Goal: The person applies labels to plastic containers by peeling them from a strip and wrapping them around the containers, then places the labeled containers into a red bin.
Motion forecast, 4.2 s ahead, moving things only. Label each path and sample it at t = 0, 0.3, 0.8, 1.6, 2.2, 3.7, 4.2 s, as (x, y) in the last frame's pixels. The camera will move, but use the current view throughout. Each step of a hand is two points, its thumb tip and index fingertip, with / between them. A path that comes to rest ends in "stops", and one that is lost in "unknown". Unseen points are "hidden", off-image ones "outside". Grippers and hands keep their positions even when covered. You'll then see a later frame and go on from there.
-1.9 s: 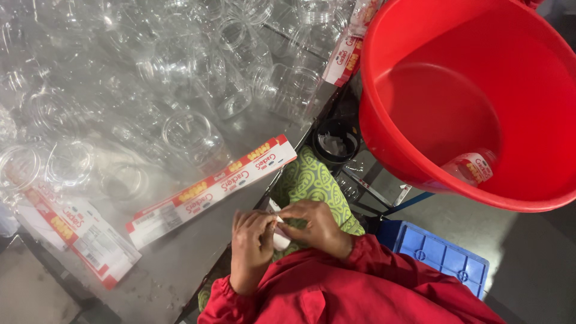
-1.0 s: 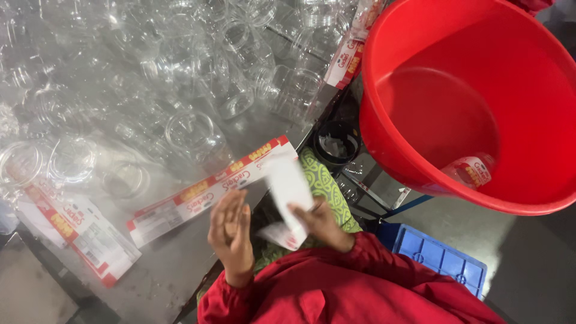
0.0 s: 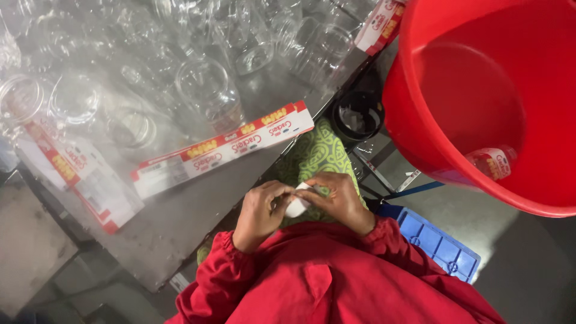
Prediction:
clear plastic jar: (209, 94) (209, 94) (209, 94) (209, 94) (204, 107) (297, 189) (312, 187)
red and white Crackers label: (298, 202) (288, 202) (281, 199) (270, 193) (340, 176) (200, 242) (263, 229)
left hand: (294, 201)/(295, 194) (287, 197)/(288, 194) (287, 200)/(287, 196) (259, 183)/(259, 176) (235, 121)/(223, 98) (283, 202)/(282, 159) (299, 206)/(291, 161)
right hand: (300, 196)/(304, 188) (298, 191)/(292, 182) (295, 199)/(298, 192) (344, 152)/(348, 141) (372, 163)/(372, 158) (350, 191)/(342, 159) (357, 148)/(351, 153)

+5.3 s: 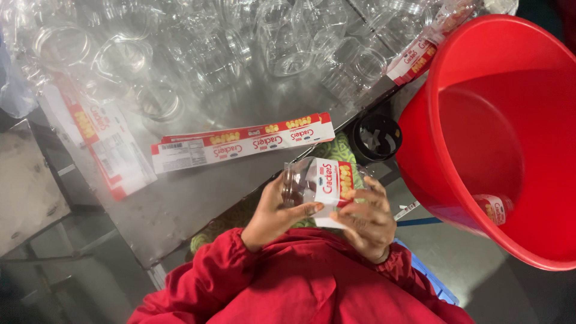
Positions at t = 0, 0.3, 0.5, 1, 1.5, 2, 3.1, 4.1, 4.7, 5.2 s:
clear plastic jar: (328, 189) (326, 192) (337, 190) (515, 155) (499, 122) stops
red and white Crackers label: (334, 189) (340, 191) (358, 188) (517, 153) (498, 123) stops
red and white Crackers label: hidden hidden (243, 148) (244, 148) (268, 147) (316, 160) (279, 154) (278, 150) (279, 149) (309, 191)
left hand: (318, 205)/(311, 164) (329, 212)/(321, 198) (333, 214)/(328, 196) (276, 159)/(279, 151) (280, 156)/(275, 143) (315, 196)/(314, 191) (303, 186)/(308, 178) (288, 173)/(284, 168) (278, 173)/(274, 166) (285, 187)/(281, 165)
right hand: (333, 221)/(334, 215) (353, 187)/(365, 160) (376, 184)/(363, 162) (384, 162)/(383, 158) (351, 145)/(353, 141) (330, 189)/(329, 186) (350, 165)/(341, 171) (297, 205)/(289, 214) (284, 217)/(281, 212) (317, 199)/(316, 199)

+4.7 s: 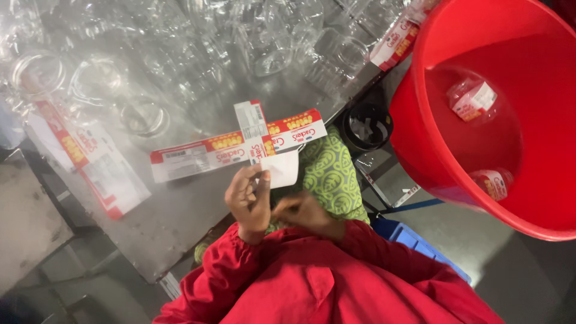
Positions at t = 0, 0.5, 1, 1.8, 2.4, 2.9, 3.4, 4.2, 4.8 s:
red and white Crackers label: (263, 151) (300, 188) (292, 176) hidden hidden (290, 187) (277, 182) (336, 182) (341, 209)
left hand: (267, 174)/(262, 167) (273, 189)/(265, 167) (243, 177)/(243, 173) (291, 192)/(293, 189) (292, 191)/(291, 186) (280, 181)/(279, 174) (264, 172)/(263, 167) (133, 59)/(121, 51) (283, 216)/(290, 195)
right hand: (281, 216)/(278, 211) (309, 195)/(309, 195) (342, 180)/(342, 173) (301, 191)/(298, 182) (300, 191)/(299, 182) (378, 126)/(378, 127) (336, 169)/(347, 144) (365, 180)/(362, 173) (353, 186)/(352, 183)

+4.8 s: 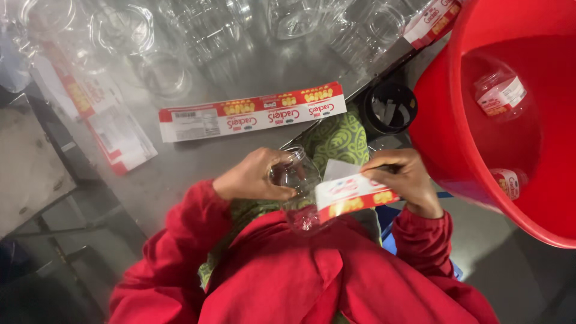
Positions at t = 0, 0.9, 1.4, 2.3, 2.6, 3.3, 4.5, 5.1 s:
clear plastic jar: (300, 191) (329, 171) (316, 151) (334, 166) (320, 167) (488, 120) (500, 106) (500, 106)
red and white Crackers label: (353, 193) (327, 176) (321, 158) (345, 164) (344, 169) (488, 122) (504, 100) (504, 100)
red and white Crackers label: hidden hidden hidden (346, 112) (345, 122) (363, 182) (306, 152) (260, 162)
left hand: (293, 194)/(303, 173) (304, 170)/(305, 139) (306, 154)/(295, 121) (330, 179)/(315, 137) (338, 188)/(326, 148) (315, 183)/(315, 181) (307, 186)/(310, 150) (313, 171)/(317, 165)
right hand: (368, 171)/(367, 169) (370, 165)/(362, 157) (321, 198)/(319, 197) (351, 176)/(363, 164) (357, 157)/(366, 124) (492, 142)/(531, 139) (342, 163)/(343, 162) (323, 172)/(326, 164)

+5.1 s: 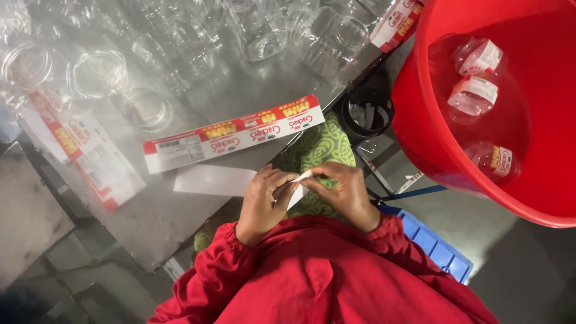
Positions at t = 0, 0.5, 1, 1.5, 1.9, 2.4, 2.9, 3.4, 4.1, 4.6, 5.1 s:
red and white Crackers label: (243, 183) (233, 200) (231, 215) (292, 193) (292, 183) (291, 178) (298, 197) (306, 204) (294, 192) (296, 184) (290, 190)
left hand: (296, 185)/(298, 179) (296, 184)/(295, 181) (291, 185)/(295, 180) (286, 180)/(289, 177) (285, 177)/(287, 176) (279, 176)/(276, 168) (286, 197)/(282, 184) (294, 200)/(293, 182) (290, 190)/(292, 186) (291, 187)/(290, 184) (286, 182)/(287, 174)
right hand: (306, 185)/(309, 177) (324, 165)/(312, 163) (305, 185)/(305, 177) (310, 175)/(306, 168) (329, 155)/(324, 159) (292, 198)/(289, 190) (309, 195)/(311, 188) (314, 194)/(313, 191) (303, 184)/(297, 175) (300, 186)/(298, 176) (315, 170)/(315, 161)

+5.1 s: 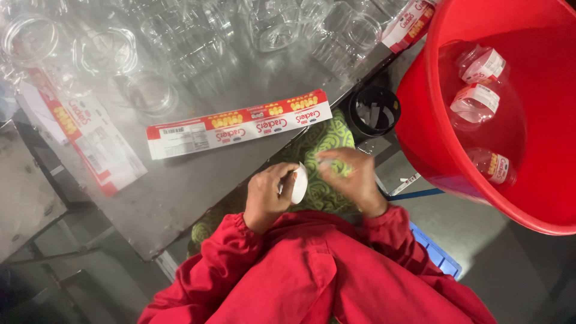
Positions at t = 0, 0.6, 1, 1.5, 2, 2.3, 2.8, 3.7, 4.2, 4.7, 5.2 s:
red and white Crackers label: (298, 184) (290, 185) (286, 191) (305, 202) (397, 177) (397, 171) (419, 170) (315, 196) (339, 185) (332, 173) (348, 166)
clear plastic jar: (126, 69) (126, 69) (126, 69) (126, 69) (126, 69) (164, 93) (265, 134) (314, 185) (336, 175) (328, 168) (325, 171)
left hand: (294, 175)/(296, 168) (285, 174)/(288, 169) (271, 181)/(278, 183) (279, 185)/(289, 186) (183, 89)/(122, 63) (204, 110)/(123, 83) (260, 135)/(232, 106) (295, 195)/(303, 157) (320, 181)/(315, 143) (317, 172)/(304, 134) (335, 194)/(323, 170)
right hand: (324, 165)/(324, 156) (399, 119)/(393, 122) (386, 120)/(378, 121) (312, 191)/(314, 192) (416, 161)/(411, 166) (421, 157)/(417, 157) (445, 156)/(445, 150) (361, 193)/(367, 176) (366, 179)/(366, 163) (327, 209)/(338, 207) (355, 170)/(367, 137)

